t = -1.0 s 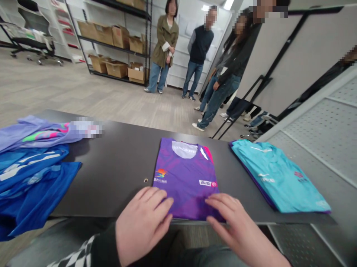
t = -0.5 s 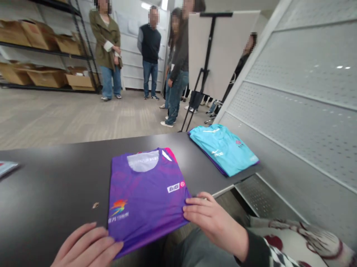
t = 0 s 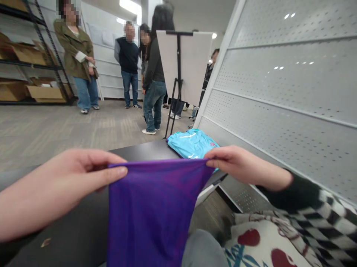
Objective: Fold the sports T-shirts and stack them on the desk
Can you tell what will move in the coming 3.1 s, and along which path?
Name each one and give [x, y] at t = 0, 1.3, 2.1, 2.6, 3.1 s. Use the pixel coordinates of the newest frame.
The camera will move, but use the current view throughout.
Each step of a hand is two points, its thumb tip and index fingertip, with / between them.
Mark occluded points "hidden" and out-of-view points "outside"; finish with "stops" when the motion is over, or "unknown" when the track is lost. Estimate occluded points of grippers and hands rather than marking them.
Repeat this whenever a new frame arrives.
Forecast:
dark purple patterned T-shirt: [151, 219] [202, 150] hidden hidden [201, 152]
left hand: [120, 171]/[122, 167] [210, 182]/[209, 179] outside/[18, 247] unknown
right hand: [206, 162]/[204, 165] [230, 163]/[225, 160] [113, 169]/[113, 167] [125, 158]/[124, 159] [124, 158]/[125, 158]

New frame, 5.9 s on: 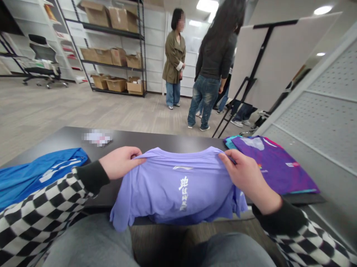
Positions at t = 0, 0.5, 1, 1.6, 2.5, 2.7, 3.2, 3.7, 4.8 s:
lavender T-shirt with white lettering: [181, 189] [178, 172] [175, 173] [176, 167] [176, 174] [176, 175] [176, 174] [174, 171] [177, 170]
left hand: [149, 159]/[142, 164] [141, 132]/[139, 133] [152, 140]/[142, 142] [158, 138]/[153, 138] [172, 140]/[166, 135] [175, 145]/[169, 136] [175, 143]/[169, 133] [178, 151]/[172, 141] [211, 149]/[210, 150]
right hand: [220, 154]/[222, 159] [219, 140]/[222, 144] [194, 141]/[200, 145] [207, 144]/[204, 142] [187, 142]/[188, 136] [181, 146]/[184, 138] [184, 146]/[189, 138] [205, 143]/[205, 137] [235, 153]/[232, 153]

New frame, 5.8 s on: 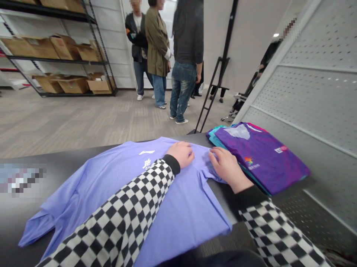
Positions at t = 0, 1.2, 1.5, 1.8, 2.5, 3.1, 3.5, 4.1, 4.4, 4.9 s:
left hand: [194, 152]/[193, 151] [184, 142]/[185, 143] [179, 140]/[183, 137] [191, 154]/[190, 151] [177, 143]/[179, 143] [177, 140]/[181, 139] [180, 142]/[181, 142] stops
right hand: [210, 154]/[208, 151] [210, 148]/[211, 150] [212, 149]/[213, 143] [208, 150]/[205, 145] [209, 149]/[206, 146] stops

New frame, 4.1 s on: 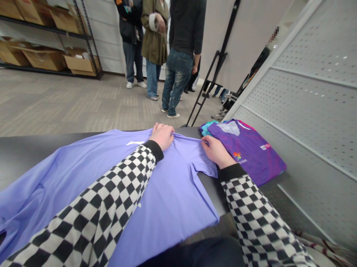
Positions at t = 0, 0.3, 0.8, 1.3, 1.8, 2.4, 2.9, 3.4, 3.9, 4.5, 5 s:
left hand: [172, 135]/[173, 135] [173, 134]/[173, 136] [173, 133]/[173, 134] [167, 131]/[171, 128] [179, 143]/[175, 134] [180, 141]/[178, 132] [186, 149]/[184, 137] [190, 156]/[189, 147] [185, 150]/[182, 139] [183, 143]/[178, 132] [177, 142]/[170, 130]
right hand: [202, 141]/[199, 141] [202, 141]/[199, 141] [203, 141]/[200, 141] [203, 143]/[200, 141] [190, 149]/[186, 142] [194, 145]/[192, 138] [188, 151]/[190, 140] [192, 152]/[189, 143] [198, 157]/[194, 151] [191, 150]/[193, 140] [192, 152]/[194, 142]

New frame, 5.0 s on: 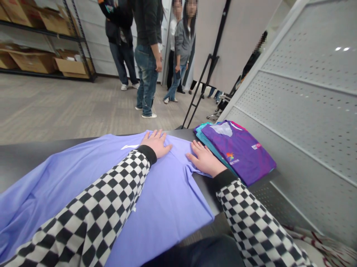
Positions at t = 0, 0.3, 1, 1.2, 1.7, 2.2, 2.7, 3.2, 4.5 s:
lavender T-shirt with white lettering: [118, 199] [117, 200] [131, 201] [131, 202] [123, 206] [130, 201] [127, 202] [129, 202] [125, 206]
left hand: [172, 144]/[165, 133] [172, 145]/[165, 133] [11, 218]/[34, 199] outside outside outside outside outside [90, 166]/[85, 149]
right hand: [186, 154]/[189, 143] [186, 155]/[190, 143] [189, 153]/[189, 141] [186, 150]/[185, 137] [101, 147]/[102, 139] [100, 150]/[103, 141] [101, 150]/[104, 141] [101, 150]/[104, 141] [96, 153]/[99, 142]

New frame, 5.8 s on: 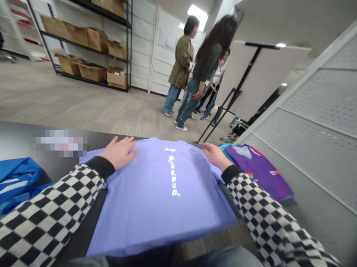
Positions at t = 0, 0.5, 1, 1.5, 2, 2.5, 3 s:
left hand: [136, 149]/[136, 142] [134, 152]/[136, 144] [151, 153]/[151, 145] [167, 150]/[161, 140] stops
right hand: [204, 148]/[200, 144] [206, 158]/[202, 152] [199, 149]/[195, 145] [179, 148]/[179, 141] [184, 147]/[182, 146] [182, 152]/[181, 146] [189, 149]/[186, 144]

